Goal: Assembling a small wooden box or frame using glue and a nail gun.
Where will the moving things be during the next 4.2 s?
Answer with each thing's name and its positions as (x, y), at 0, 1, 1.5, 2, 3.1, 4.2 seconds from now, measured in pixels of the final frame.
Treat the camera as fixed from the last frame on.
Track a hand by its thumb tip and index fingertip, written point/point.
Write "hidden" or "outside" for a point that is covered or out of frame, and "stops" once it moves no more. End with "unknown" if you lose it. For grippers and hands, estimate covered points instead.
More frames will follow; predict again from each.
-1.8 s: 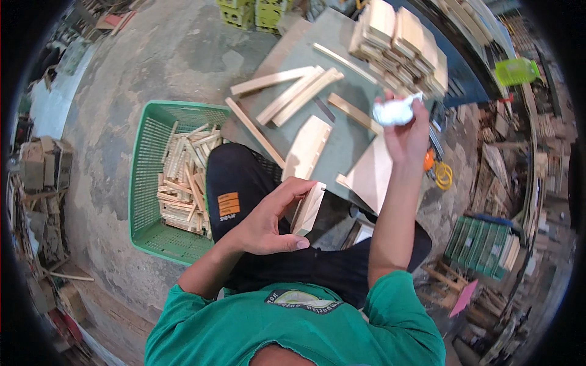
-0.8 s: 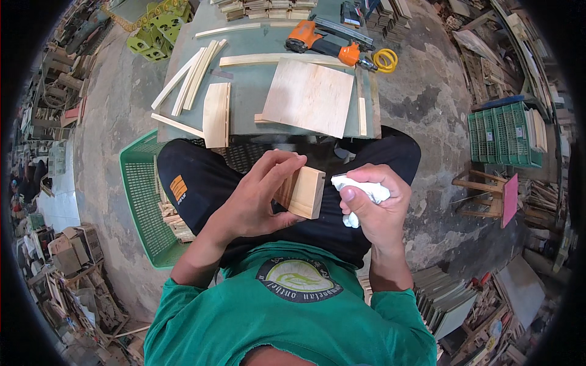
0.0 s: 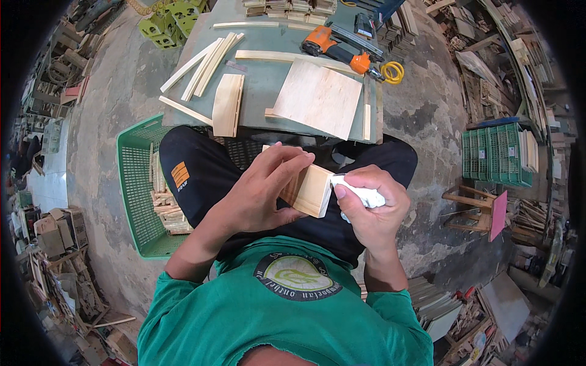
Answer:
white plastic glue bag: (361, 195) (354, 204) (356, 200) (342, 194) (348, 179) (338, 161)
tapered grooved wooden side piece: (304, 186) (303, 182) (270, 145) (272, 145) (261, 135) (267, 57)
left hand: (295, 213)/(312, 157) (298, 208)/(310, 150) (220, 115)/(270, 119) (219, 114)/(274, 122) (220, 102)/(269, 103) (231, 106)/(215, 94)
right hand: (338, 188)/(346, 180) (332, 197)/(338, 191) (336, 192)/(348, 184) (313, 187)/(325, 180) (343, 166)/(342, 161) (350, 138)/(338, 139)

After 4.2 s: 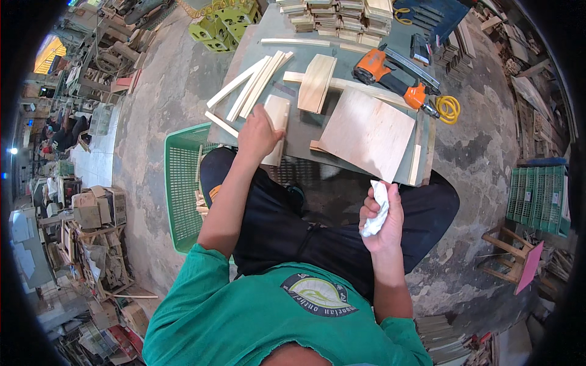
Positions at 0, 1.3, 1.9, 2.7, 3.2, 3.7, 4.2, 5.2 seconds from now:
white plastic glue bag: (376, 209) (371, 256) (376, 247) (350, 253) (360, 252) (346, 209) (290, 63) (289, 60)
tapered grooved wooden side piece: (275, 128) (308, 230) (287, 199) (306, 195) (307, 196) (261, 172) (214, 173) (265, 181)
square plywood panel: (367, 133) (367, 133) (367, 133) (367, 133) (367, 133) (367, 133) (367, 133) (391, 150)
left hand: (279, 130)/(263, 115) (306, 215)/(317, 195) (277, 177)/(298, 163) (292, 169)/(319, 162) (293, 170)/(319, 163) (253, 158)/(277, 147) (203, 166)/(233, 147) (249, 156)/(287, 149)
right hand: (392, 186)/(381, 185) (347, 243)/(359, 229) (358, 233)/(370, 224) (329, 237)/(341, 232) (340, 235)/(353, 229) (360, 203)/(362, 183) (294, 57)/(300, 55) (430, 165)/(426, 154)

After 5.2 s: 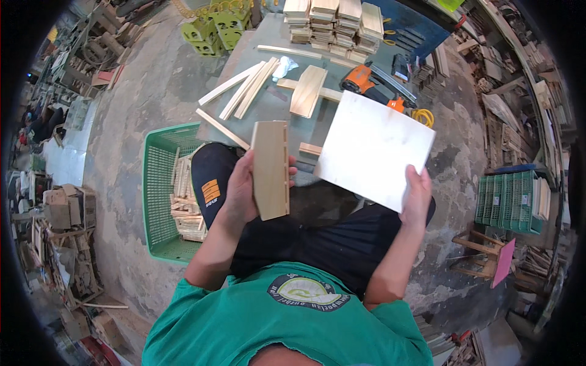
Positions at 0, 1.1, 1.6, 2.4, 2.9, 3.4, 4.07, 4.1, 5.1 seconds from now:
tapered grooved wooden side piece: (308, 91) (308, 91) (308, 91) (308, 91) (308, 91) (305, 96) (345, 163) (347, 165) (346, 179)
tapered grooved wooden side piece: (271, 169) (288, 178) (292, 180) (294, 183) (243, 185) (180, 194) (212, 173) (214, 173) (225, 180)
square plywood panel: (375, 151) (364, 197) (367, 195) (362, 195) (308, 195) (237, 179) (274, 164) (276, 165) (284, 174)
left hand: (249, 150)/(283, 146) (270, 158)/(300, 155) (275, 161)/(304, 157) (280, 165)/(305, 157) (230, 171)/(250, 158) (161, 183)/(184, 169) (200, 157)/(218, 149) (201, 157)/(220, 149) (218, 162)/(229, 150)
right hand: (408, 165)/(404, 156) (405, 216)/(407, 197) (407, 212)/(408, 195) (401, 210)/(403, 194) (350, 209)/(347, 190) (308, 92)/(296, 86) (343, 174)/(345, 142) (344, 176)/(347, 143) (338, 186)/(352, 148)

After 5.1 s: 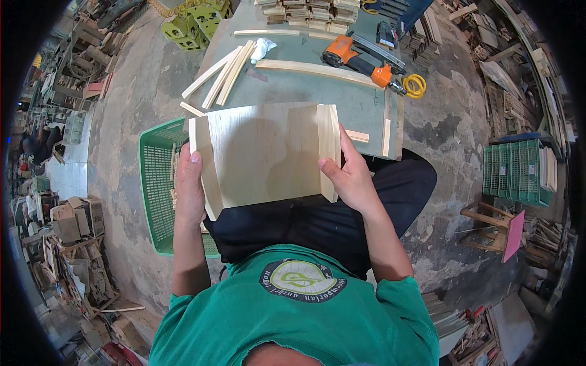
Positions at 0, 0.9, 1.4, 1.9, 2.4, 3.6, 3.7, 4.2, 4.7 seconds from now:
tapered grooved wooden side piece: (329, 152) (262, 164) (221, 166) (216, 169) (256, 167) (377, 148) (393, 153) (377, 138) (385, 127)
tapered grooved wooden side piece: (205, 167) (171, 197) (155, 205) (156, 197) (177, 175) (275, 137) (299, 135) (290, 122) (305, 111)
square plywood panel: (266, 154) (218, 175) (185, 181) (184, 179) (215, 166) (329, 139) (346, 142) (335, 129) (345, 120)
thin grooved wooden strip: (357, 136) (290, 133) (243, 119) stops
thin wooden strip: (235, 74) (235, 74) (231, 74) (241, 89) (337, 92) (348, 81) stops
left hand: (195, 150)/(208, 137) (152, 186)/(174, 171) (136, 199)/(154, 181) (135, 189)/(153, 172) (154, 163)/(178, 147) (273, 120)/(285, 119) (296, 118)/(304, 118) (294, 108)/(297, 108) (310, 103)/(307, 100)
right hand: (323, 161)/(336, 120) (323, 144)/(318, 133) (251, 84)/(244, 76) (260, 77)/(258, 78) (338, 95)/(335, 92) (379, 120)/(383, 111) (383, 139)/(397, 122) (376, 137)/(384, 119) (385, 123)/(389, 109)

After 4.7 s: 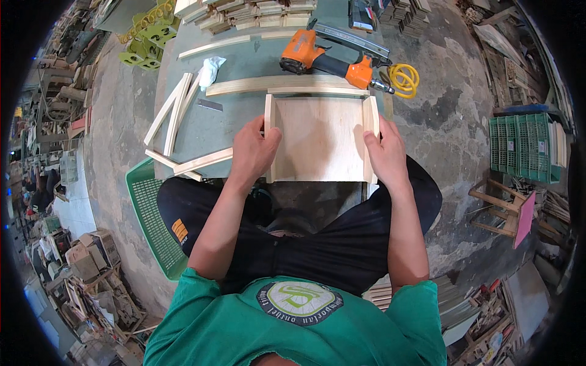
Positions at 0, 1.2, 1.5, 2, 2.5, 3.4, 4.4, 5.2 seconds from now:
thin wooden strip: (177, 114) (177, 114) (177, 114) (177, 114) (177, 114) (177, 114) (163, 107) (300, 188)
left hand: (274, 129)/(273, 121) (272, 110)/(270, 113) (274, 109)/(270, 107) (271, 108)/(267, 100) (271, 105)/(262, 99) (275, 103)/(262, 99) (175, 112)/(170, 113) (251, 187)/(254, 182)
right hand: (370, 134)/(375, 113) (371, 117)/(377, 108) (370, 117)/(376, 104) (367, 112)/(373, 101) (368, 111)/(375, 101) (327, 172)/(321, 165) (291, 224)/(291, 206) (351, 191)/(354, 187)

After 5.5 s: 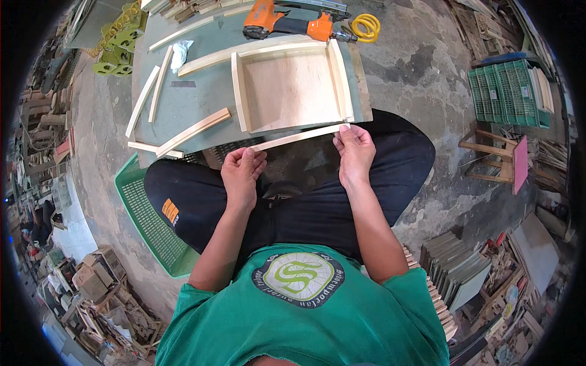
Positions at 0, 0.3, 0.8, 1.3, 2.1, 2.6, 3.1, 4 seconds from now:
thin wooden strip: (298, 137) (299, 136) (295, 131) (295, 130) (292, 131) (282, 133) (291, 131) (289, 130)
left hand: (246, 147)/(250, 151) (248, 148)/(250, 153) (252, 147)/(251, 143) (251, 143)/(247, 141) (256, 151)/(252, 144) (261, 150)/(254, 143) (261, 149)/(252, 140) (244, 89)/(229, 81)
right hand: (344, 125)/(346, 127) (343, 123)/(346, 126) (345, 122)/(348, 127) (348, 122)/(351, 126) (247, 118)/(261, 102) (251, 116)/(254, 104) (249, 114)/(252, 95) (285, 142)/(274, 113)

